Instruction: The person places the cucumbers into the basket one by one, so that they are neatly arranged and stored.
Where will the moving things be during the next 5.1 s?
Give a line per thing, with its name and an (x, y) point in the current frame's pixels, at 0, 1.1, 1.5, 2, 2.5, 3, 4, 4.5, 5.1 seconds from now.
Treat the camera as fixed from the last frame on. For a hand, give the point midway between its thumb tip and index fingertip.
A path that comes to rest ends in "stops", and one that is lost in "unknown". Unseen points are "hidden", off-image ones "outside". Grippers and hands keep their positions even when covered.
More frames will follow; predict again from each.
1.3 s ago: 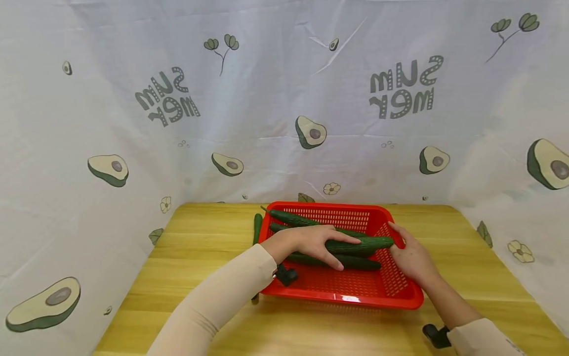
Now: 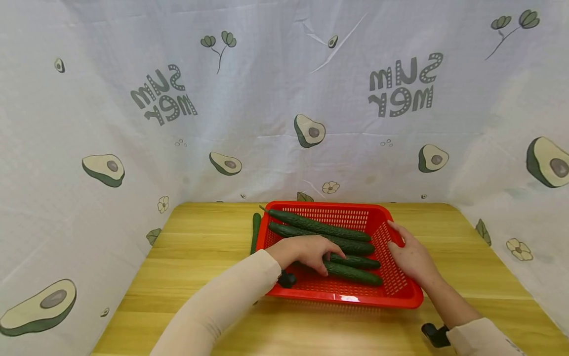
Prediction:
green cucumber: (254, 247) (254, 247) (254, 247) (254, 247) (254, 247) (254, 247) (247, 255) (243, 251) (236, 245)
left hand: (348, 270) (346, 266) (344, 256) (331, 233) (297, 213) (258, 218) (260, 239) (252, 237) (246, 231)

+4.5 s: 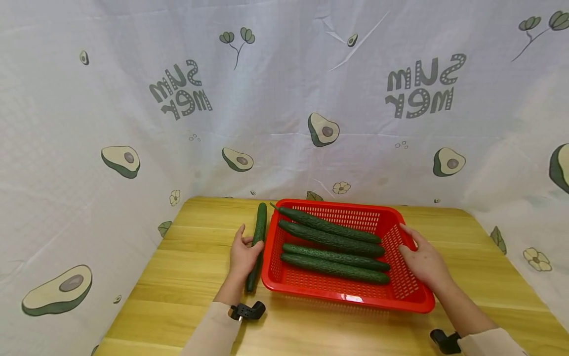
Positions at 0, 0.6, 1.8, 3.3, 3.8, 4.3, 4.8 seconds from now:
green cucumber: (257, 248) (251, 241) (269, 232) (339, 238) (354, 246) (351, 248) (350, 259)
left hand: (262, 234) (256, 228) (281, 220) (355, 235) (369, 243) (373, 247) (371, 260)

